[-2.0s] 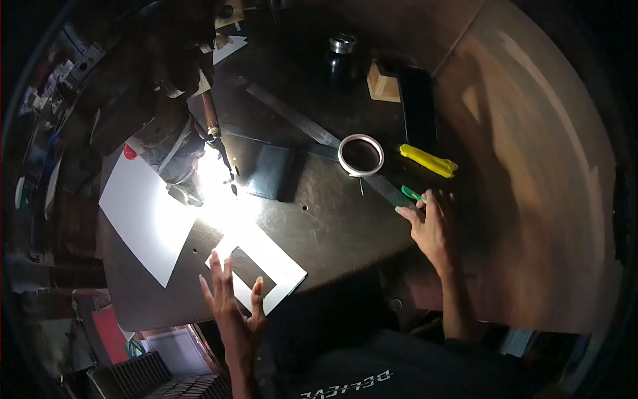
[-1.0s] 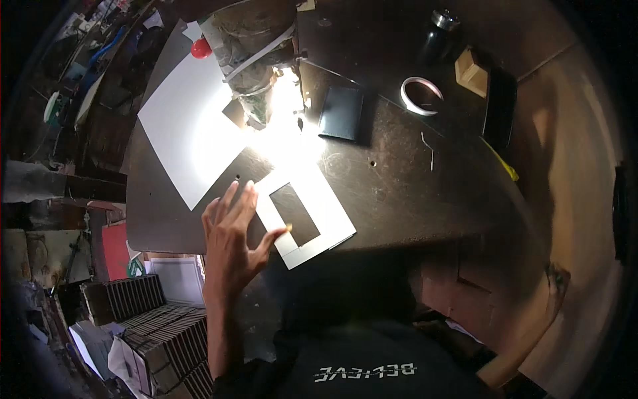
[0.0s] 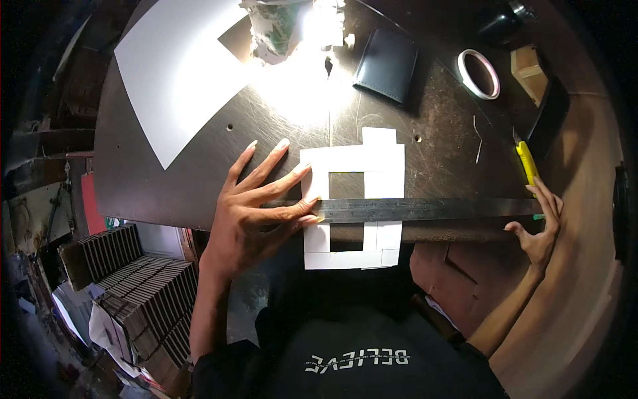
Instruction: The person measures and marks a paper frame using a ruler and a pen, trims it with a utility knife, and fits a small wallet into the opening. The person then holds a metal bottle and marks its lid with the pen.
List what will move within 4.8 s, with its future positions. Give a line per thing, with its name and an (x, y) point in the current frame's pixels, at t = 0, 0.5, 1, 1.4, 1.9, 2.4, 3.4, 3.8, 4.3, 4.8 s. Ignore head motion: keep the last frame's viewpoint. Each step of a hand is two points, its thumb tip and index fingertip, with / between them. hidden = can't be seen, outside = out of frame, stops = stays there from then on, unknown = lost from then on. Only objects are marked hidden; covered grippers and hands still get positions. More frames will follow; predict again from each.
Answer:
steel ruler: (424, 208) (423, 211) (410, 212) (409, 215) (417, 203) (407, 193) (403, 201) (403, 201) (403, 202) (411, 200)
green and white pen: (539, 216) (539, 231) (488, 243) (491, 249) (484, 245) (480, 235) (478, 247) (479, 246) (480, 248) (520, 222)
left hand: (310, 221)/(315, 203) (304, 214)/(321, 202) (308, 226)/(320, 207) (310, 227)/(323, 207) (303, 211)/(311, 188) (308, 211)/(314, 184) (313, 202)/(320, 181) (311, 201)/(320, 181) (310, 202)/(320, 180) (307, 199)/(313, 181)
right hand: (508, 219)/(531, 185) (526, 207)/(536, 184) (455, 224)/(466, 199) (460, 223)/(471, 203) (462, 214)/(466, 195) (458, 207)/(466, 186) (461, 216)/(466, 199) (463, 214)/(464, 199) (461, 216)/(464, 200) (509, 203)/(506, 183)

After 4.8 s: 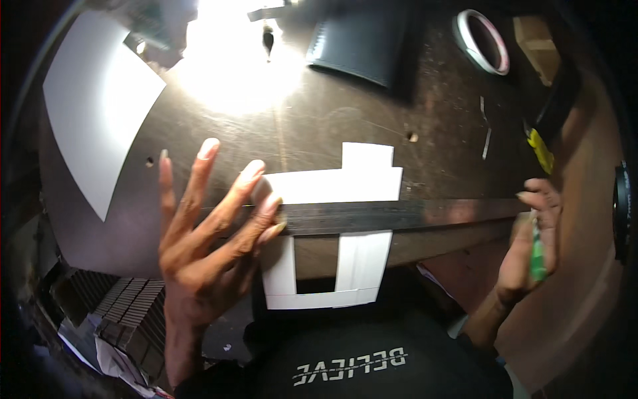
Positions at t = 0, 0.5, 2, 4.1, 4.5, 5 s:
steel ruler: (404, 214) (386, 217) (380, 218) (394, 251) (391, 252) (387, 256)
green and white pen: (536, 244) (472, 172) (469, 174) (493, 244) (485, 288) (535, 272)
white paper frame: (327, 235) (326, 232) (321, 233) (336, 176) (334, 177) (330, 179)
left hand: (269, 225)/(271, 203) (263, 222)/(272, 202) (262, 227)/(263, 198) (273, 253)/(290, 243) (273, 258)/(287, 247) (270, 257)/(281, 245)
right hand: (526, 221)/(522, 189) (401, 202)/(423, 181) (390, 198)/(413, 175) (466, 227)/(489, 237) (453, 256)/(474, 233) (554, 268)/(533, 233)

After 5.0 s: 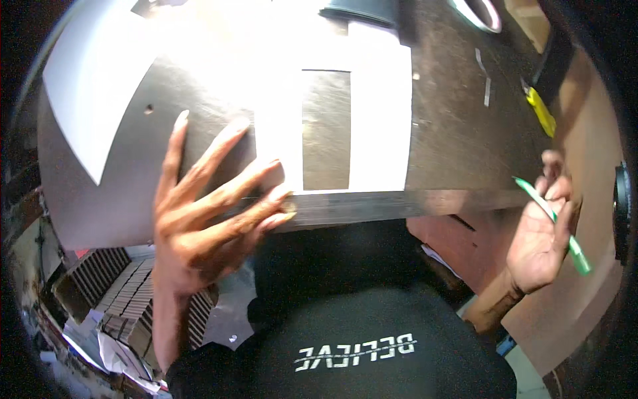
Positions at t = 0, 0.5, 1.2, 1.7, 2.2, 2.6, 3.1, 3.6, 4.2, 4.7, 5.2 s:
steel ruler: (399, 204) (396, 209) (392, 211) (393, 212) (380, 214) (395, 203) (403, 205) (399, 207) (391, 214) (379, 207) (383, 204)
green and white pen: (551, 219) (476, 157) (477, 162) (478, 165) (478, 191) (482, 148) (559, 204) (499, 187) (475, 173) (471, 196) (477, 195)
white paper frame: (334, 125) (329, 125) (327, 126) (328, 128) (326, 128) (321, 126) (326, 126) (325, 125) (325, 126) (338, 123) (342, 119)
left hand: (272, 213)/(284, 195) (274, 219)/(278, 192) (275, 224)/(275, 198) (276, 223)/(274, 197) (275, 224)/(275, 199) (268, 218)/(273, 194) (272, 219)/(276, 194) (277, 220)/(275, 195) (273, 226)/(271, 199) (281, 225)/(279, 195) (286, 223)/(286, 194)
right hand: (569, 212)/(544, 179) (404, 190)/(421, 166) (396, 191)/(415, 170) (397, 191)/(414, 171) (394, 204)/(409, 193) (402, 178)/(423, 159) (559, 214)/(526, 197) (503, 207)/(479, 189) (400, 197)/(416, 175) (393, 198)/(413, 193) (399, 191)/(411, 185)

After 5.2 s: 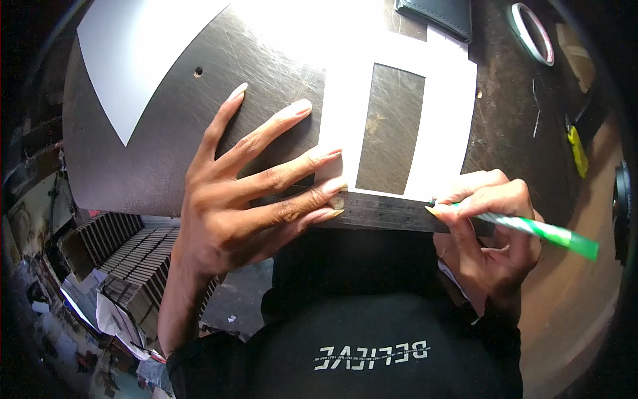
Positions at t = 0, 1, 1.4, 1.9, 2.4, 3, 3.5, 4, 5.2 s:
steel ruler: (424, 216) (492, 106) (472, 73) (433, 119) (333, 142) (334, 152) (338, 170) (338, 173) (338, 165)
green and white pen: (513, 223) (560, 284) (534, 277) (548, 252) (445, 250) (449, 267) (456, 271) (454, 276) (483, 269)
white paper frame: (396, 125) (395, 128) (345, 161) (348, 162) (341, 160) (345, 160) (352, 169) (356, 172) (349, 172)
left hand: (324, 219)/(329, 191) (354, 164)/(356, 80) (366, 221)/(304, 136) (317, 208)/(286, 136) (370, 182)/(281, 91) (376, 185)/(288, 106) (361, 184)/(278, 105) stops
right hand: (442, 206)/(456, 203) (545, 263)/(560, 242) (523, 247)/(517, 239) (527, 236)/(536, 230) (428, 240)/(443, 200) (428, 252)/(442, 217) (434, 263)/(445, 226) (431, 264)/(444, 230) (469, 255)/(481, 215)

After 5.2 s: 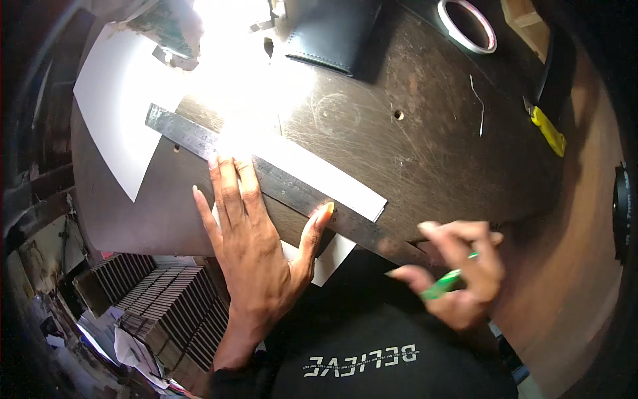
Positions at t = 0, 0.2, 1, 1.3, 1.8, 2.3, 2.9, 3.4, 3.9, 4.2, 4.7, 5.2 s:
steel ruler: (304, 199) (298, 193) (286, 184) (292, 184) (295, 196) (333, 225) (376, 103) stops
green and white pen: (452, 276) (503, 202) (377, 135) (369, 139) (431, 223) (401, 289) (487, 94) (490, 120) stops
white paper frame: (302, 207) (301, 204) (296, 199) (298, 199) (295, 209) (281, 199) (328, 183) (319, 190) (309, 189) (314, 184) (346, 187) (337, 181)
yellow utility knife: (547, 131) (547, 131) (547, 131) (547, 131) (547, 131) (547, 131) (547, 131) (547, 131) (547, 129) (546, 129) (583, 150) (374, 244)
left hand: (322, 211)/(239, 158) (330, 214)/(248, 158) (329, 217)/(251, 161) (327, 214)/(253, 158) (319, 212)/(240, 157) (301, 209)/(230, 156) (327, 217)/(291, 162) (256, 189)/(237, 164) (280, 228)/(252, 200) (276, 220)/(244, 190) (281, 221)/(282, 147) (293, 233)/(312, 153)
right hand: (428, 266)/(435, 226) (567, 203)/(487, 173) (318, 155)/(311, 137) (305, 156)/(310, 146) (376, 222)/(382, 216) (405, 296)/(414, 255) (484, 104)/(500, 75) (562, 92)/(570, 88) (564, 134)/(562, 133) (552, 127)/(555, 128) (581, 174)/(587, 150) (372, 265)/(374, 241)

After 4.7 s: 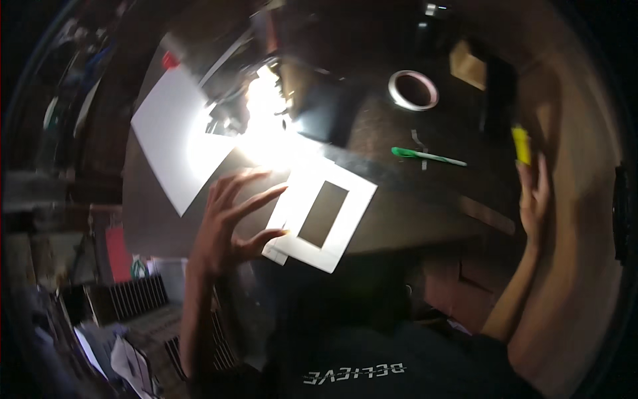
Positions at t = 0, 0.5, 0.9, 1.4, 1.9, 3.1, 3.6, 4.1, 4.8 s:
steel ruler: (384, 178) (384, 178) (384, 178) (384, 178) (384, 178) (384, 178) (384, 178) (384, 178) (275, 227)
white paper frame: (321, 212) (312, 210) (305, 212) (305, 212) (306, 209) (308, 230) (310, 229) (277, 209) (282, 210)
yellow utility knife: (521, 146) (342, 251) (333, 249) (331, 250) (331, 250) (361, 222) (371, 226) (433, 170) (404, 257)
left hand: (282, 236)/(282, 187) (290, 248)/(301, 194) (288, 247)/(297, 196) (288, 250)/(299, 199) (287, 244)/(297, 194) (287, 276)/(302, 222) (287, 275)/(306, 207) (280, 257)/(246, 224) (283, 238)/(222, 215)
right hand: (525, 167)/(530, 144) (342, 264)/(341, 246) (340, 265)/(334, 244) (338, 266)/(334, 243) (341, 259)/(346, 251) (363, 239)/(363, 209) (380, 246)/(378, 223) (410, 199)/(429, 173) (384, 272)/(397, 263)

